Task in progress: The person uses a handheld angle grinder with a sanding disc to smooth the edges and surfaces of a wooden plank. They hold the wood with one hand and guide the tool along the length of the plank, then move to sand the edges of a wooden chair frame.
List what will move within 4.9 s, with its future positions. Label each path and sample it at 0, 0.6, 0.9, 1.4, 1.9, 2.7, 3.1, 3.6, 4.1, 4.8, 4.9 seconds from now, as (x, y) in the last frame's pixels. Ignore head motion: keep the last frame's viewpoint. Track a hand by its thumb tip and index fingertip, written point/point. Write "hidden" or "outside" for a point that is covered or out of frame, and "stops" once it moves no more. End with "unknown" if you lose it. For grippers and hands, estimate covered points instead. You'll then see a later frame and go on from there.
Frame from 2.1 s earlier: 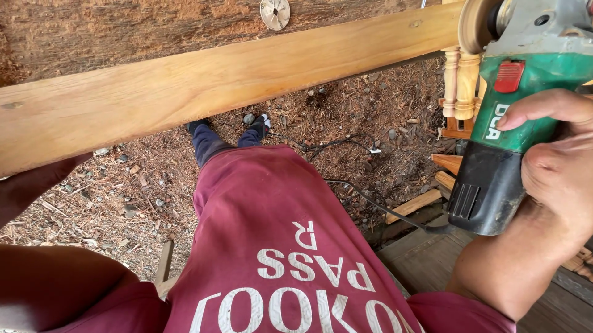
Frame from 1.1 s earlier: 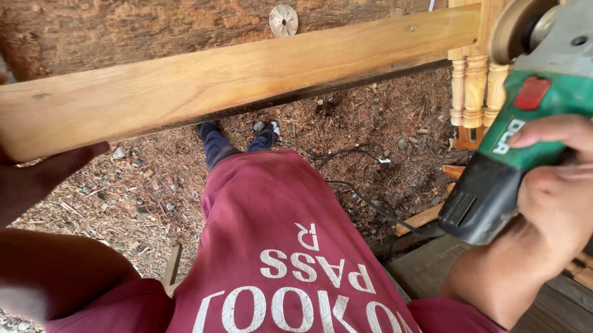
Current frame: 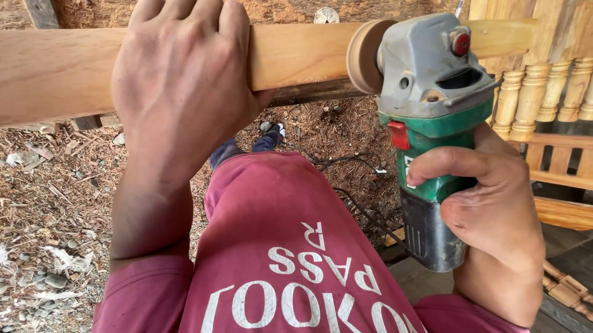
green and grey angle grinder: (434, 134) (464, 131) (477, 130) (502, 125) (525, 121) (545, 121) (547, 124) (525, 127) (384, 188) outside outside
wooden chair back frame: (208, 65) (229, 64) (234, 65) (238, 67) (246, 73) (256, 78) (255, 80) (196, 77) (103, 85) outside outside
left hand: (275, 73)/(228, 43) (264, 60)/(213, 41) (250, 61)/(203, 49) (261, 64)/(192, 57) (241, 81)/(195, 61) (243, 94)/(196, 56) (234, 103)/(190, 62) (228, 102)/(164, 12) unknown
right hand: (455, 204)/(418, 181) (484, 197)/(448, 171) (498, 195)/(460, 167) (517, 186)/(482, 161) (537, 187)/(506, 153) (551, 184)/(527, 147) (555, 182)/(533, 151) (519, 185)/(514, 150) (373, 266)/(376, 208) outside outside

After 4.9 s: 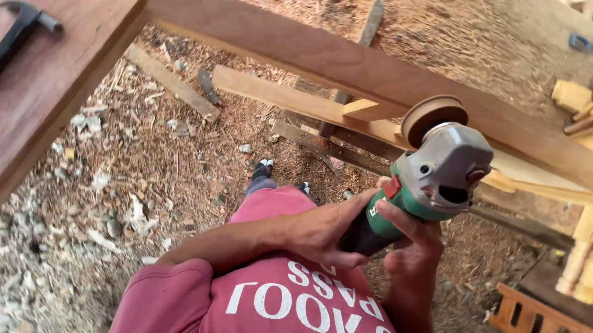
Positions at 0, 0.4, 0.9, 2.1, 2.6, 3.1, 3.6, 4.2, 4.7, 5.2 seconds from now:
green and grey angle grinder: (417, 188) (380, 172) (241, 143) (274, 160) (221, 142) (328, 164) (209, 135) (275, 156) (311, 169) (308, 161)
wooden chair back frame: (398, 97) (398, 97) (398, 97) (392, 99) (392, 97) (387, 100) stops
left hand: (362, 262)/(385, 187) (320, 252)/(339, 185) outside outside outside outside outside outside outside outside
right hand: (387, 259)/(378, 208) (339, 238)/(347, 206) (224, 201)/(198, 186) (238, 222)/(227, 183) (211, 202)/(175, 172) (279, 212)/(284, 183) (203, 170)/(172, 166) (251, 198)/(232, 177) (283, 210)/(267, 189) (296, 215)/(273, 190)

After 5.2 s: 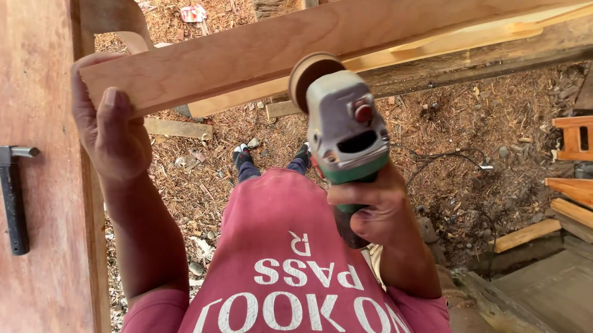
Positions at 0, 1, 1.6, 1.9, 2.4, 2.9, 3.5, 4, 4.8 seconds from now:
green and grey angle grinder: (345, 153) (337, 128) (422, 108) (459, 108) (436, 119) (531, 108) (537, 93) (504, 45) (528, 28)
wooden chair back frame: (380, 35) (413, 38) (408, 34) (429, 28) (448, 22) (452, 25) (463, 4) outside outside
left hand: (114, 92)/(115, 64) (247, 16)/(219, 55) (223, 25)/(197, 45) (259, 15)/(232, 44) (326, 6)/(292, 34) (303, 28)/(285, 51) (431, 52)/outside outside outside
right hand: (363, 207)/(332, 200) (340, 171)/(328, 132) (409, 155)/(391, 148) (435, 154)/(425, 145) (458, 160)/(430, 163) (517, 149)/(498, 144) (506, 134)/(496, 129) (488, 102)/(469, 89) (505, 84)/(494, 70)

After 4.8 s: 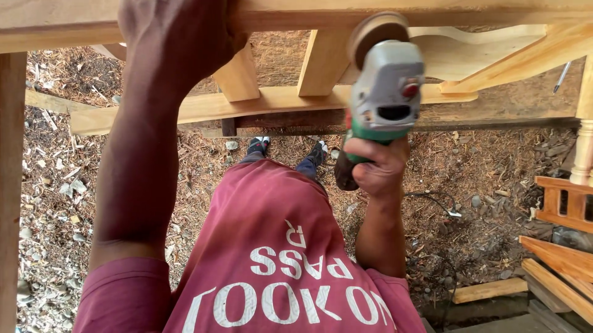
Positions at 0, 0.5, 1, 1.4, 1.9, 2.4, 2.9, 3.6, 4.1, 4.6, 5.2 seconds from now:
green and grey angle grinder: (382, 109) (375, 170) (353, 188) (413, 188) (397, 188) (454, 180) (449, 162) (455, 137) (429, 124) (451, 116) (533, 149)
wooden chair back frame: (320, 56) (307, 59) (306, 83) (326, 85) (337, 84) (350, 82) (360, 74) (350, 66) (349, 65) (343, 58) (349, 70)
left hand: (219, 15)/(216, 0) (235, 49)/(226, 14) (230, 61)/(232, 47) (231, 61)/(229, 50) (237, 67)/(222, 59) (227, 76)/(214, 56) (294, 66)/(288, 29) (299, 50)/(293, 9) (291, 47)/outside (280, 40)/outside (280, 63)/(284, 18)
right hand: (361, 162)/(344, 146) (364, 221)/(346, 216) (362, 249)/(330, 239) (393, 248)/(378, 229) (389, 245)/(368, 232) (432, 223)/(420, 217) (423, 210)/(409, 201) (432, 187)/(421, 176) (417, 173)/(400, 167) (432, 162)/(419, 155) (515, 203)/(488, 191)

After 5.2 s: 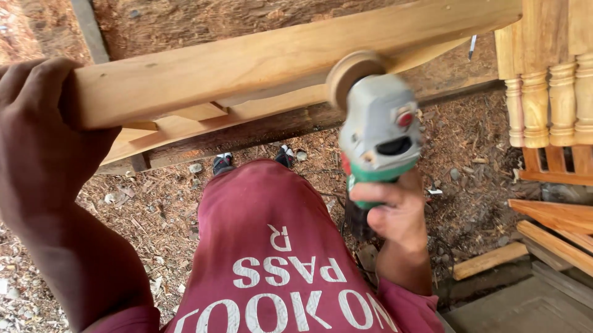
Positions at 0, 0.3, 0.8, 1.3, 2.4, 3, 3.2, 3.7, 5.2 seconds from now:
green and grey angle grinder: (378, 146) (348, 171) (434, 153) (353, 163) (443, 156) (412, 180) (404, 178) (402, 143) outside
wooden chair back frame: (195, 97) (195, 102) (196, 109) (200, 102) (196, 65) (188, 7) (191, 15) (197, 40) (200, 39)
left hand: (103, 110)/(80, 68) (118, 121)/(95, 85) (130, 132)/(94, 91) (120, 119)/(90, 85) (171, 8)/outside outside outside outside (365, 23)/outside
right hand: (363, 209)/(352, 195) (366, 229)/(334, 223) (416, 189)/(407, 196) (373, 226)/(345, 217) (430, 196)/(431, 174) (395, 216)/(395, 186) (391, 213)/(388, 184) (386, 178)/(380, 151) (347, 23)/outside

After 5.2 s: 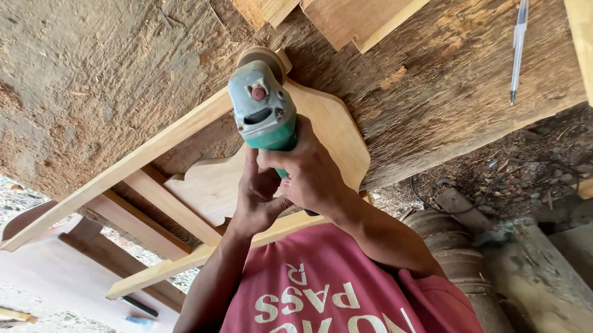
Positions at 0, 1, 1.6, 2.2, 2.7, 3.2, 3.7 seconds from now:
green and grey angle grinder: (266, 118) (256, 124) (305, 143) (222, 211) (286, 223) (309, 235) (314, 230)
wooden chair back frame: (181, 203) (181, 203) (181, 203) (181, 203) (189, 208) (190, 208) (210, 206)
left hand: (301, 194)/(250, 128) (295, 198)/(248, 138) (293, 197)/(278, 155) (261, 263)/(218, 221) (213, 196)/(178, 199) (201, 196)/(193, 200) (224, 197)/(213, 202)
right hand: (287, 174)/(262, 163) (283, 181)/(256, 167) (326, 181)/(296, 189) (241, 266)/(258, 220) (331, 257)/(304, 242) (357, 258)/(319, 253) (359, 254)/(327, 248)

